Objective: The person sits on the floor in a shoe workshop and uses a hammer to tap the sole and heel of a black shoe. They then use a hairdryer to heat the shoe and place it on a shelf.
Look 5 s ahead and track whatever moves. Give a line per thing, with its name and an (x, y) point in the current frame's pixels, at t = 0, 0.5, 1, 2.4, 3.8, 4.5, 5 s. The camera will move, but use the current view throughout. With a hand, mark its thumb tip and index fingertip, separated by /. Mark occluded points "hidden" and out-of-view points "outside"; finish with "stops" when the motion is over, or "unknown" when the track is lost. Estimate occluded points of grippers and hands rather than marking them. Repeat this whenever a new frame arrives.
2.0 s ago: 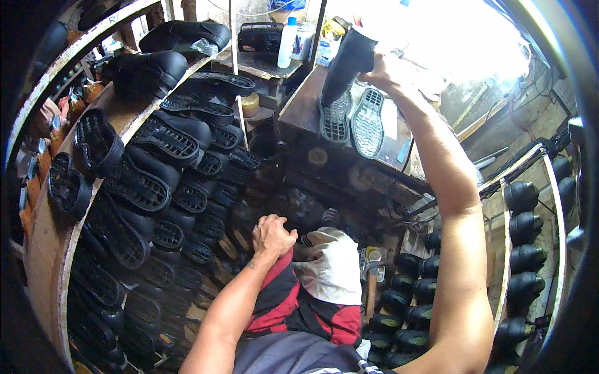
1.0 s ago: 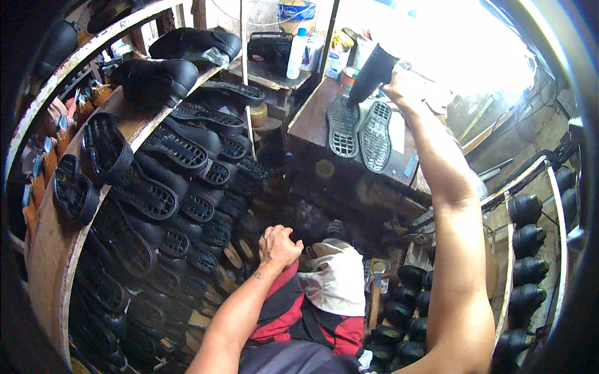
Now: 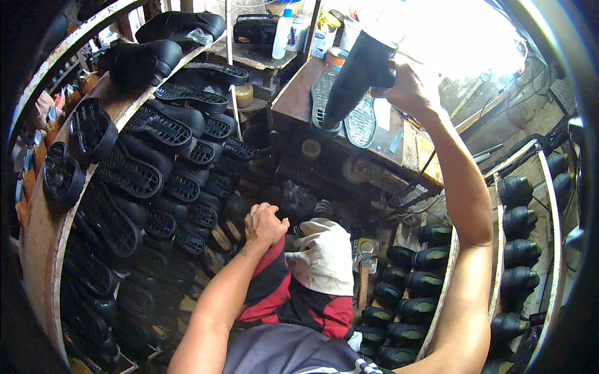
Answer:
dark heat gun: (360, 75) (351, 68) (344, 52) (362, 54) (360, 69) (357, 71) (354, 59)
right hand: (372, 91)/(381, 71) (363, 83)/(373, 63) (354, 64)/(367, 51) (367, 67)/(384, 51) (369, 84)/(383, 57) (369, 86)/(386, 55) (363, 76)/(378, 47)

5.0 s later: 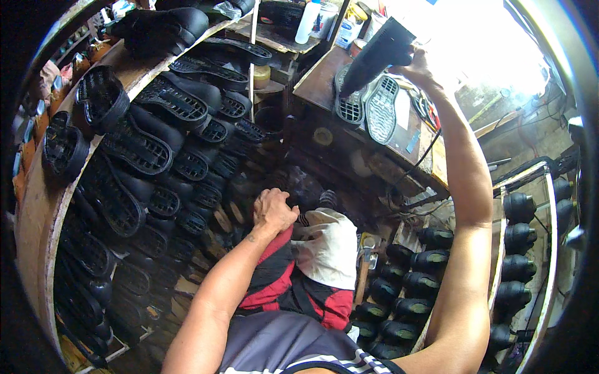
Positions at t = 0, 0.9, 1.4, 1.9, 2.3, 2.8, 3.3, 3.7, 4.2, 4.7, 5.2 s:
dark heat gun: (380, 54) (389, 50) (403, 71) (424, 92) (427, 98) (426, 100) (434, 74) (426, 67) (420, 65) (419, 66) (430, 100)
right hand: (388, 72)/(405, 45) (394, 65)/(413, 51) (410, 91)/(426, 70) (441, 104)/(450, 86) (447, 111)/(453, 92) (444, 116)/(449, 99) (435, 91)/(449, 82) (426, 81)/(440, 72) (424, 76)/(439, 67) (427, 77)/(442, 68) (433, 119)/(450, 96)

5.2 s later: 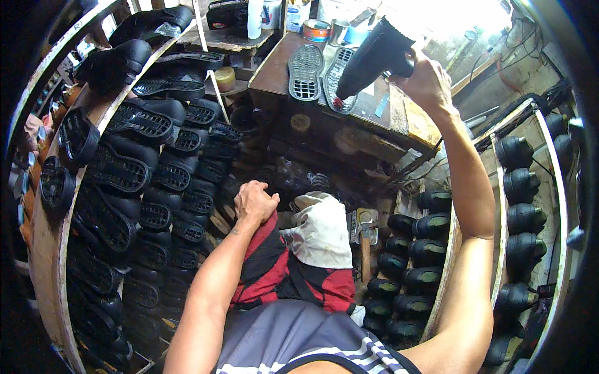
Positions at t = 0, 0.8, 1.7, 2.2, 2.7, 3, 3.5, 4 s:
dark heat gun: (376, 56) (432, 114) (417, 99) stops
black rubber sole: (337, 82) (337, 82) (337, 82) (337, 82) (337, 82) (337, 82) (337, 82) (319, 62)
black shoe upper on a last: hidden outside outside outside (325, 176) (365, 204) (388, 236) (401, 249)
left hand: (275, 196)/(264, 187) (289, 196)/(277, 180) unknown
right hand: (394, 77)/(408, 50) (433, 126)/(439, 139) (319, 220)/(319, 217) (316, 214)/(316, 211) (337, 212)/(301, 181) (370, 225)/(345, 190) (416, 261)/(389, 231) (421, 272)/(395, 238)

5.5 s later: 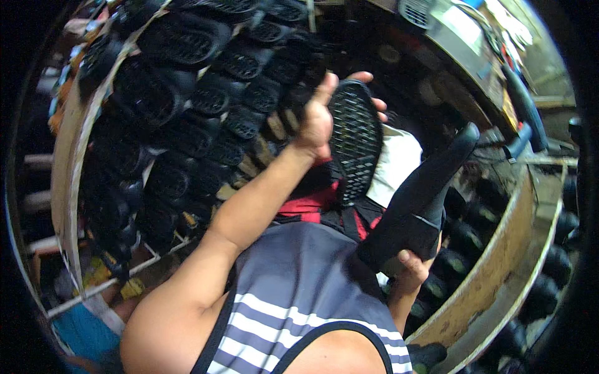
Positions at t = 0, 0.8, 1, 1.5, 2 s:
black rubber sole: (355, 140) (351, 126) (351, 125) (351, 117) (349, 123)
black shoe upper on a last: (416, 201) (371, 189) (370, 188) (368, 178) (369, 178)
left hand: (325, 71)/(369, 77) (331, 90)/(372, 98) (333, 92)/(373, 102) (336, 92)/(378, 99) (339, 90)/(383, 102)
right hand: (403, 254)/(428, 198) (354, 243)/(401, 198) (354, 241)/(401, 197) (353, 236)/(400, 192) (354, 233)/(401, 187)

